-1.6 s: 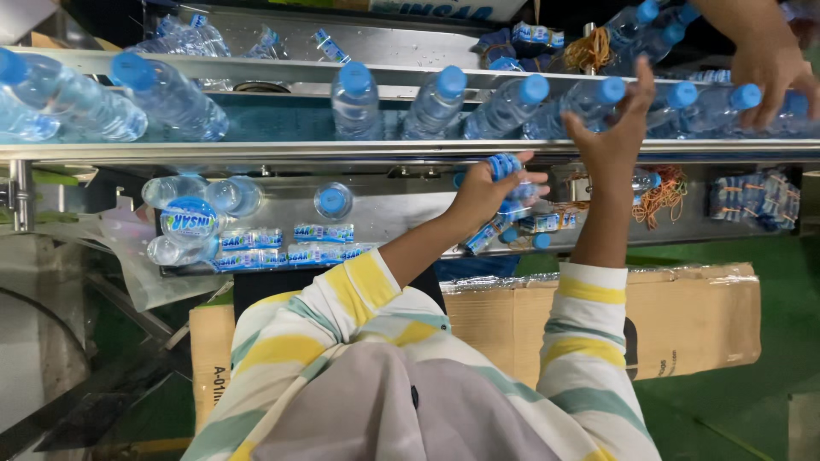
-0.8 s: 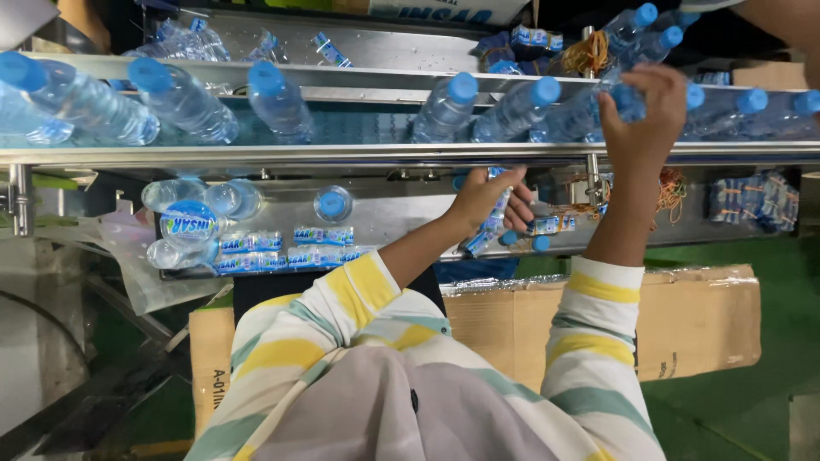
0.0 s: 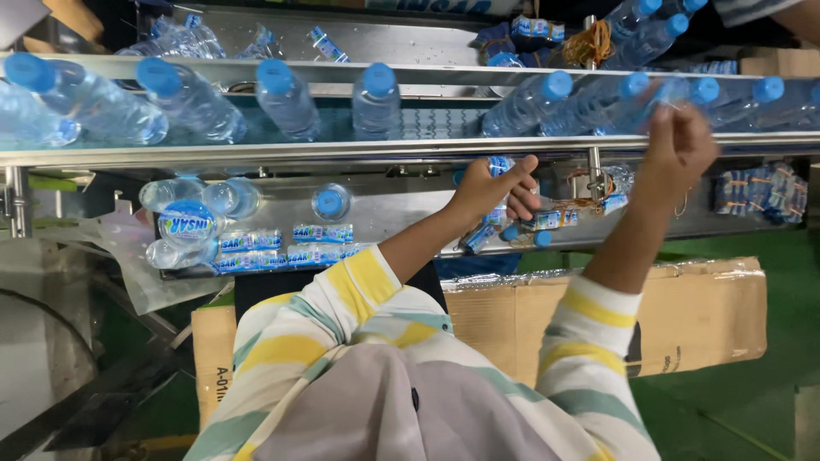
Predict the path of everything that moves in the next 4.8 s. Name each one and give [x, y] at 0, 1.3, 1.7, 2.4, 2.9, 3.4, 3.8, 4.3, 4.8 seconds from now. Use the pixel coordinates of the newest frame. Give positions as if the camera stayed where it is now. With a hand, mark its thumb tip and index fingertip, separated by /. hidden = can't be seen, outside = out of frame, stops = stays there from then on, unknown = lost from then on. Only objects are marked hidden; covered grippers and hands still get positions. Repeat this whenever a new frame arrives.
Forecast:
bundle of blue bottle labels: [500, 190] [513, 198] [516, 179] [499, 181] [478, 182] [469, 181] [463, 175] [454, 186] [455, 176]
left hand: [535, 159]/[533, 193] [537, 190]/[540, 207] [543, 174]/[544, 180] [510, 180]/[523, 150] [510, 149]/[511, 175] [480, 165]/[487, 146] [484, 157]/[487, 164] [477, 149]/[491, 178] [467, 162]/[477, 144]
right hand: [662, 106]/[650, 113] [686, 79]/[702, 79] [679, 105]/[762, 107] [554, 105]/[607, 50] [546, 145]/[550, 156] [519, 106]/[594, 43] [550, 106]/[647, 60] [539, 128]/[550, 139] [537, 82]/[551, 75]

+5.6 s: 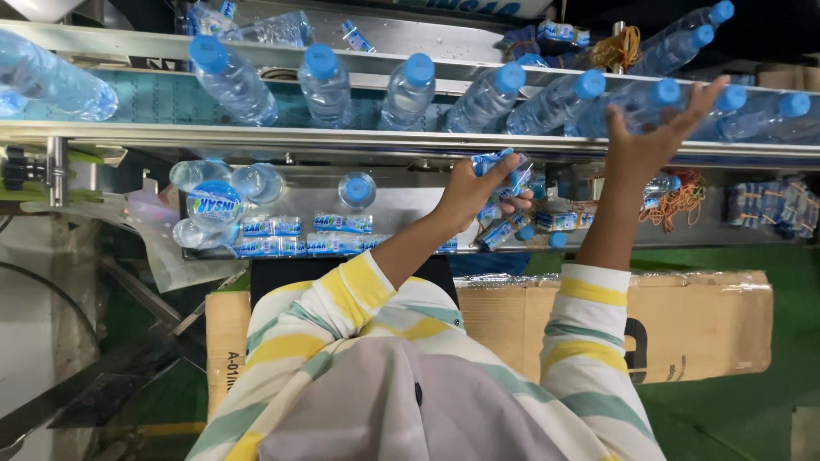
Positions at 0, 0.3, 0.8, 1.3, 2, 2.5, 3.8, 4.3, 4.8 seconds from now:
bundle of blue bottle labels: [500, 175] [513, 178] [498, 188] [509, 177] [486, 186] [503, 178] [501, 170] [456, 175] [457, 178]
left hand: [517, 157]/[520, 179] [537, 161]/[535, 183] [510, 182]/[536, 167] [529, 163]/[519, 181] [499, 180]/[519, 190] [522, 164]/[514, 167] [523, 164]/[514, 169] [475, 172]/[488, 148] [476, 163]/[467, 172]
right hand: [613, 104]/[728, 82] [556, 166]/[572, 153] [595, 80]/[598, 82] [589, 113]/[699, 70] [567, 75]/[593, 71] [592, 112]/[688, 83] [551, 158]/[566, 140] [511, 78]/[517, 75] [466, 178]/[476, 175]

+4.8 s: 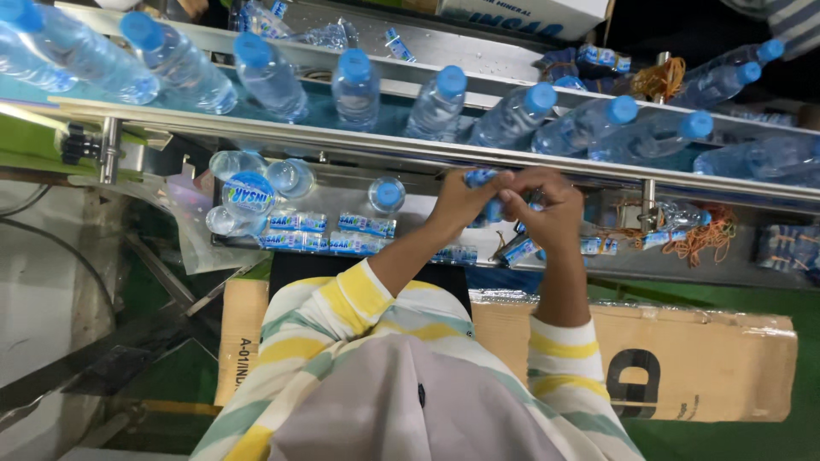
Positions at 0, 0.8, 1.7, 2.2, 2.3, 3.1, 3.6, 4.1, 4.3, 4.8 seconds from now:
bundle of blue bottle labels: [484, 190] [462, 184] [466, 192] [462, 179] [463, 181] [470, 184] [464, 201] [481, 188] [492, 192] [467, 195]
left hand: [505, 176]/[495, 184] [474, 173]/[482, 147] [481, 157]/[497, 183] [479, 164]/[486, 161] [479, 166]/[476, 173] [483, 176]/[498, 171] [486, 171]/[500, 202] [496, 178]/[507, 186] [510, 181]/[510, 196] [478, 185]/[492, 170]
right hand: [495, 191]/[505, 189] [535, 97]/[564, 97] [531, 146]/[537, 153] [507, 124]/[586, 70] [527, 137]/[616, 105] [531, 118]/[617, 67] [576, 139]/[586, 142] [557, 126]/[643, 84] [512, 190]/[537, 171] [520, 77]/[528, 85]

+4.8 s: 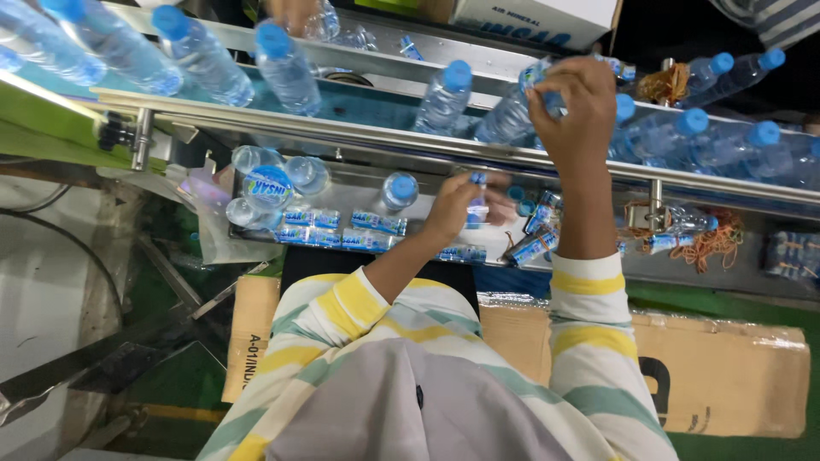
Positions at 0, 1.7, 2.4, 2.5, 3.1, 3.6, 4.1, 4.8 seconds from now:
stack of blue bottle labels: [460, 252] [460, 252] [444, 252] [445, 252] [492, 181] stops
left hand: [488, 188]/[501, 175] [449, 248]/[457, 236] [434, 248]/[442, 237] [435, 247]/[444, 236] [517, 182]/[511, 190] [513, 175]/[515, 188] [511, 173]/[519, 172] [520, 160]/[521, 180]
right hand: [530, 84]/[538, 91] [602, 167]/[643, 167] [465, 257]/[465, 246] [466, 257]/[465, 246] [505, 193]/[529, 180] [545, 156]/[547, 160] [571, 111]/[625, 81] [610, 131]/[614, 135]

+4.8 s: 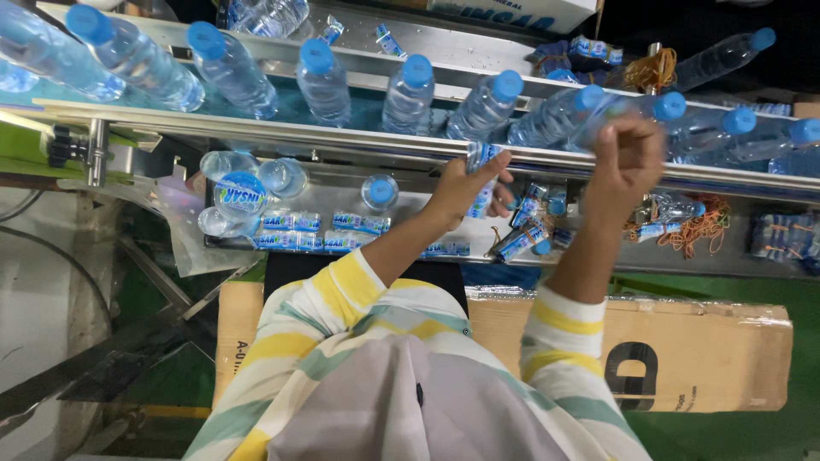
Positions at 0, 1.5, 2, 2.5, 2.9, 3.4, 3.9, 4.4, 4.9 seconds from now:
stack of blue bottle labels: [482, 179] [481, 175] [470, 171] [456, 172] [466, 170] [442, 172] [451, 162] [467, 178] [472, 162]
left hand: [507, 157]/[509, 176] [509, 172]/[510, 174] [498, 163]/[494, 179] [475, 168]/[491, 160] [483, 162]/[476, 165] [460, 166]/[472, 154] [480, 149]/[438, 161] [482, 174]/[495, 174] [505, 159]/[486, 165]
right hand: [600, 125]/[604, 129] [567, 113]/[650, 71] [519, 156]/[527, 164] [537, 94]/[573, 69] [488, 169]/[512, 159] [481, 91]/[501, 69] [521, 126]/[584, 98] [530, 89]/[538, 89] [526, 148]/[573, 131]

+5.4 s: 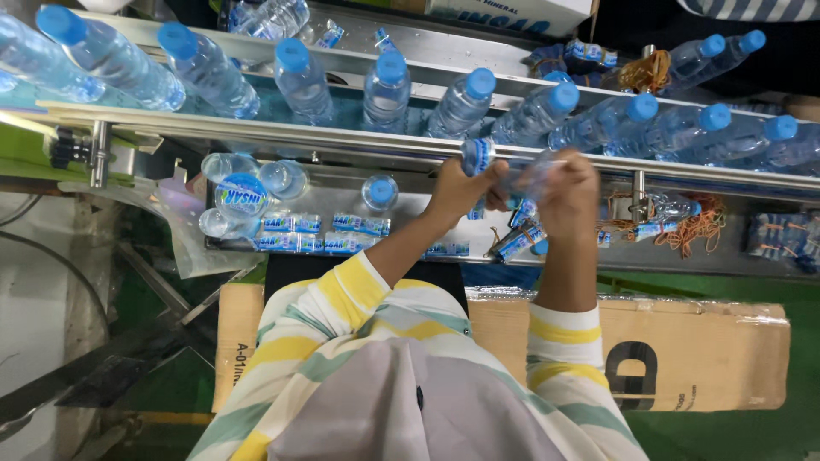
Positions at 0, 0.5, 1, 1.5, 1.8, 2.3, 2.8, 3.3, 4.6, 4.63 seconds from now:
stack of blue bottle labels: [478, 166] [494, 168] [502, 177] [509, 168] [517, 170] [526, 181] [541, 176] [541, 179] [551, 175] [551, 175]
left hand: [510, 165]/[497, 183] [515, 170]/[522, 164] [529, 162]/[528, 191] [536, 172]/[537, 174] [551, 170]/[542, 186] [549, 175]/[548, 197] [569, 178]/[566, 188] [565, 181]/[539, 193] [578, 179]/[542, 187] [578, 179]/[526, 186]
right hand: [555, 162]/[551, 165] [569, 123]/[649, 69] [615, 137]/[615, 147] [604, 125]/[693, 88] [616, 145]/[687, 131] [672, 121]/[676, 124] [666, 119]/[784, 85] [585, 191]/[615, 186] [649, 156]/[710, 149] [634, 169]/[674, 159]

